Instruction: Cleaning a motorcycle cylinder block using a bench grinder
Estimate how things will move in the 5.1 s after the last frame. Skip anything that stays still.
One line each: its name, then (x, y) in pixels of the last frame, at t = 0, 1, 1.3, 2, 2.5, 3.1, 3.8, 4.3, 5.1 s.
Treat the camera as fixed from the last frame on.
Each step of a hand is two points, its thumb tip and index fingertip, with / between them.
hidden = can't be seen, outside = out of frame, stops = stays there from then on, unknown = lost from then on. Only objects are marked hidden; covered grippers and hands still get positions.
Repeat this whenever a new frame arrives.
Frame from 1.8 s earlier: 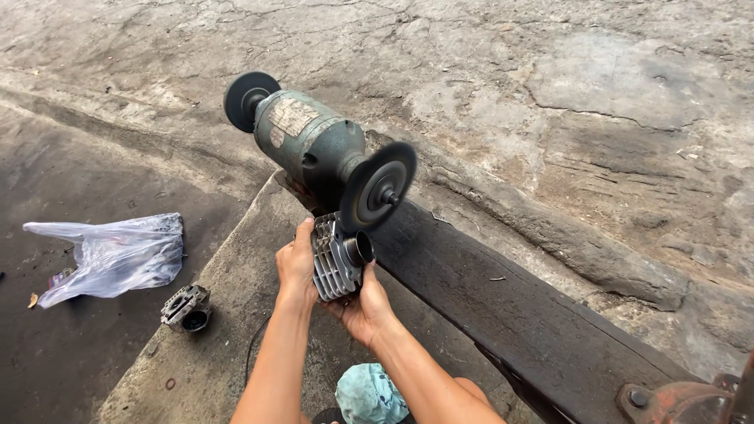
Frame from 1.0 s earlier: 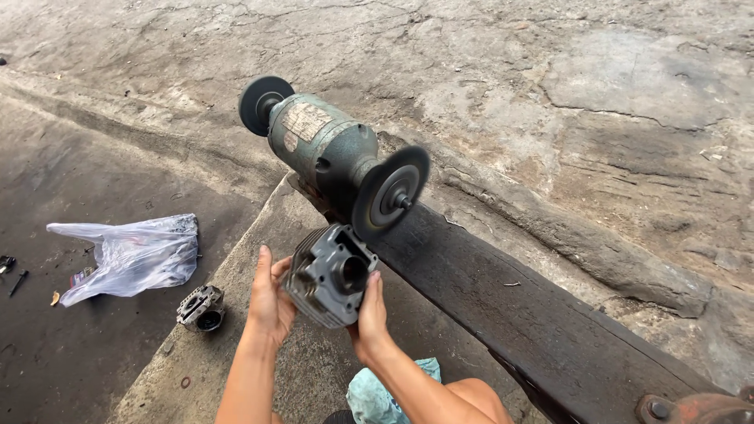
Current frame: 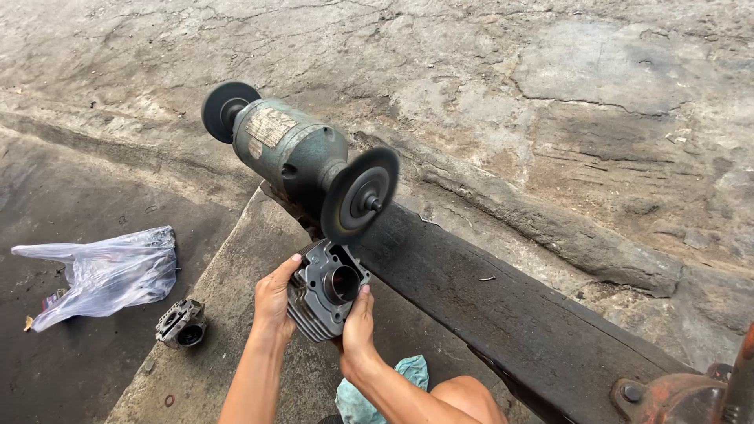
finned metal motorcycle cylinder block: (326, 289) (319, 276) (306, 271) (311, 276) (304, 304) (322, 283) (331, 267) stops
left hand: (294, 261)/(303, 264) (282, 256)/(284, 251) (270, 256)/(270, 250) (273, 259)/(276, 248) (260, 259)/(291, 275) (284, 250)/(293, 269) (301, 230)/(308, 248) (291, 233)/(301, 258) (303, 228)/(310, 255)
right hand: (368, 291)/(355, 284) (355, 268)/(343, 264) (342, 259)/(331, 256) (339, 285)/(338, 256) (336, 301)/(340, 256) (353, 270)/(338, 277) (359, 257)/(343, 263) (351, 259)/(337, 259) (362, 262)/(343, 267)

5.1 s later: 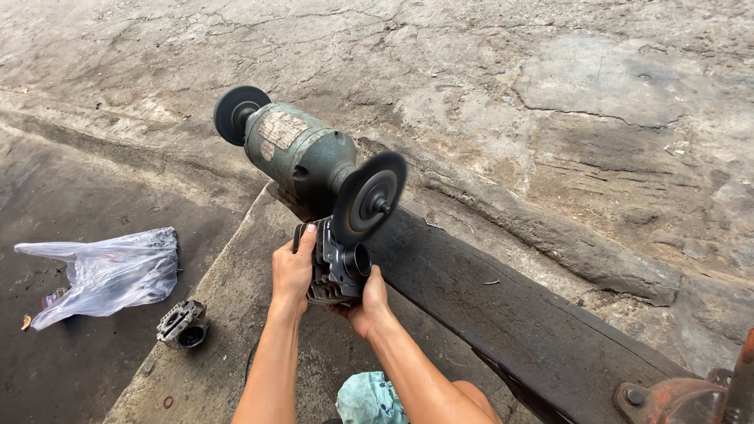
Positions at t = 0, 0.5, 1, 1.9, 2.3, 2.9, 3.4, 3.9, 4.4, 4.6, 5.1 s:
finned metal motorcycle cylinder block: (333, 264) (338, 267) (316, 308) (336, 268) (325, 265) (327, 259) (339, 265) (330, 276) (342, 279) (341, 281) (335, 273)
left hand: (312, 226)/(318, 253) (310, 237)/(323, 253) (272, 259)/(306, 273) (309, 249)/(308, 241) (296, 250)/(293, 241) (299, 243)/(295, 234) (312, 240)/(311, 236) (299, 263)/(300, 252) (309, 259)/(316, 255) (309, 259)/(317, 250) (306, 252)/(307, 245)
right hand: (368, 261)/(349, 266) (373, 272)/(350, 271) (371, 282)/(352, 304) (372, 254)/(338, 258) (367, 250)/(334, 260) (363, 250)/(335, 256) (377, 252)/(350, 255) (373, 268)/(345, 267) (380, 280)/(356, 275) (381, 283)/(355, 277) (377, 268)/(352, 267)

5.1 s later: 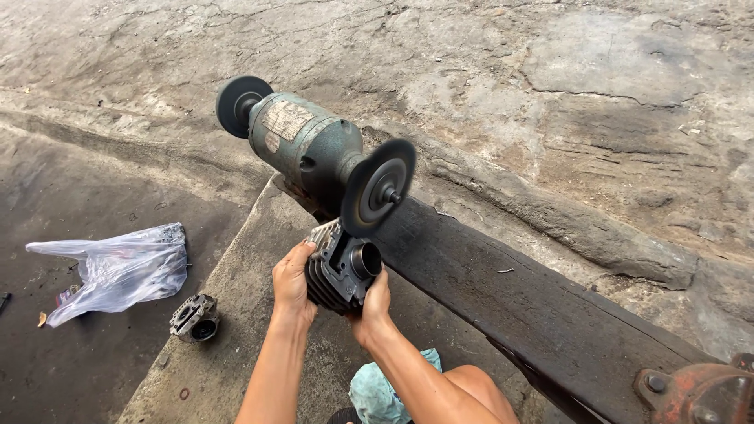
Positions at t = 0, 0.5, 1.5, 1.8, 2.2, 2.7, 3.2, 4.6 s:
finned metal motorcycle cylinder block: (342, 267) (324, 282) (342, 267) (341, 272) (338, 269) (339, 267) stops
left hand: (310, 247)/(312, 240) (284, 252)/(300, 261) (306, 233)/(314, 253) stops
right hand: (383, 260)/(359, 261) (371, 258)/(349, 261) (372, 250)/(352, 256) (377, 248)/(350, 258) (369, 251)/(349, 258) (375, 248)/(352, 255) (374, 251)/(354, 256) (384, 252)/(370, 257)

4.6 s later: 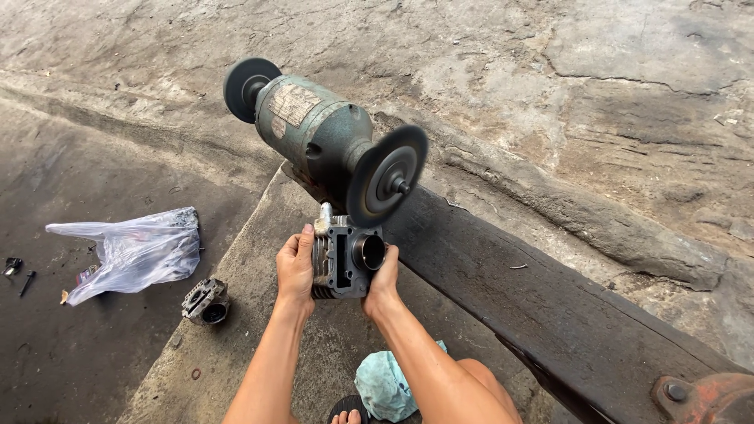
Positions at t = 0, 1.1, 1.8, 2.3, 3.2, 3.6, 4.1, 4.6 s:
finned metal motorcycle cylinder block: (345, 257) (330, 273) (336, 256) (339, 251) (353, 264) (351, 262) (353, 264) (339, 262)
left hand: (307, 228)/(314, 245) (300, 267)/(308, 256) (313, 250)/(315, 241) (319, 232)/(323, 235) (332, 221)/(330, 235) (326, 222)/(329, 231) (327, 222)/(331, 233) (303, 244)/(315, 241)
right hand: (389, 245)/(375, 251) (385, 257)/(354, 264) (380, 234)/(344, 242) (383, 245)/(345, 247) (396, 258)/(358, 267) (398, 261)/(362, 270) (397, 260)/(362, 271) (387, 253)/(354, 259)

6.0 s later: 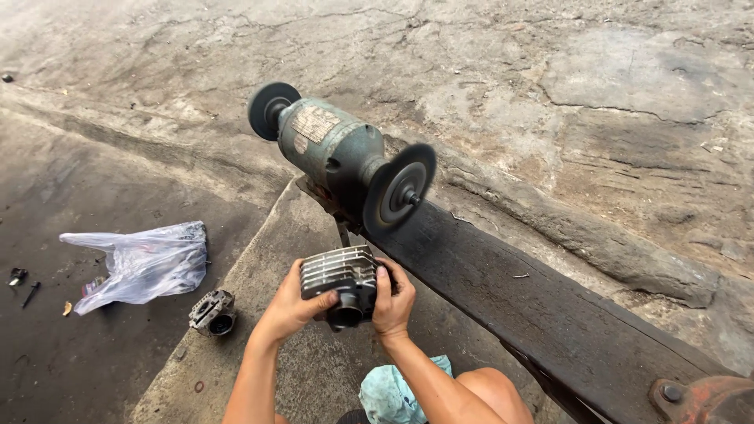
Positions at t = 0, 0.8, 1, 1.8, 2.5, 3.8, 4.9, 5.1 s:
finned metal motorcycle cylinder block: (339, 285) (358, 280) (356, 283) (343, 280) (339, 262) (327, 264) (338, 262) (336, 261)
left hand: (350, 296)/(328, 267) (363, 296)/(327, 252) (354, 292)/(324, 256) (349, 295)/(319, 269) (352, 268)/(314, 249) (337, 274)/(300, 250) (349, 267)/(312, 244) (345, 276)/(309, 250)
right hand: (381, 268)/(373, 261) (392, 267)/(385, 276) (402, 263)/(388, 272) (389, 259)/(363, 265) (374, 247)/(356, 264) (358, 263)/(359, 259) (369, 256)/(360, 265) (363, 263)/(367, 256)

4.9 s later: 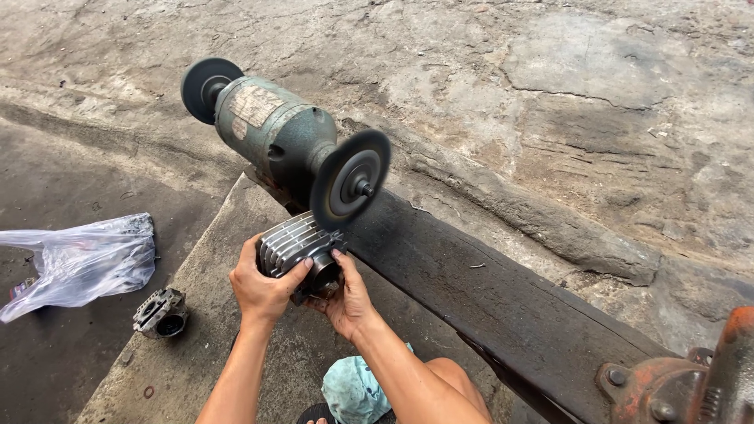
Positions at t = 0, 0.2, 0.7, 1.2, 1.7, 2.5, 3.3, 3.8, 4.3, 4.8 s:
finned metal motorcycle cylinder block: (300, 254) (298, 253) (292, 251) (303, 246) (303, 257) (313, 259) (311, 260) (318, 261) (318, 258) (313, 253)
left hand: (313, 259)/(273, 237) (308, 269)/(269, 243) (303, 257)/(263, 240) (314, 248)/(274, 232) (313, 265)/(274, 242) (323, 257)/(284, 243) (321, 260)/(280, 250) (329, 257)/(292, 241) (327, 253)/(295, 236) (326, 247)/(291, 229)
right hand: (333, 247)/(325, 256) (327, 255)/(332, 247) (324, 246)/(323, 249) (332, 236)/(323, 250) (334, 254)/(333, 259) (344, 249)/(341, 261) (346, 251)/(339, 258) (355, 246)/(331, 269) (352, 248)/(324, 268) (346, 245)/(320, 263)

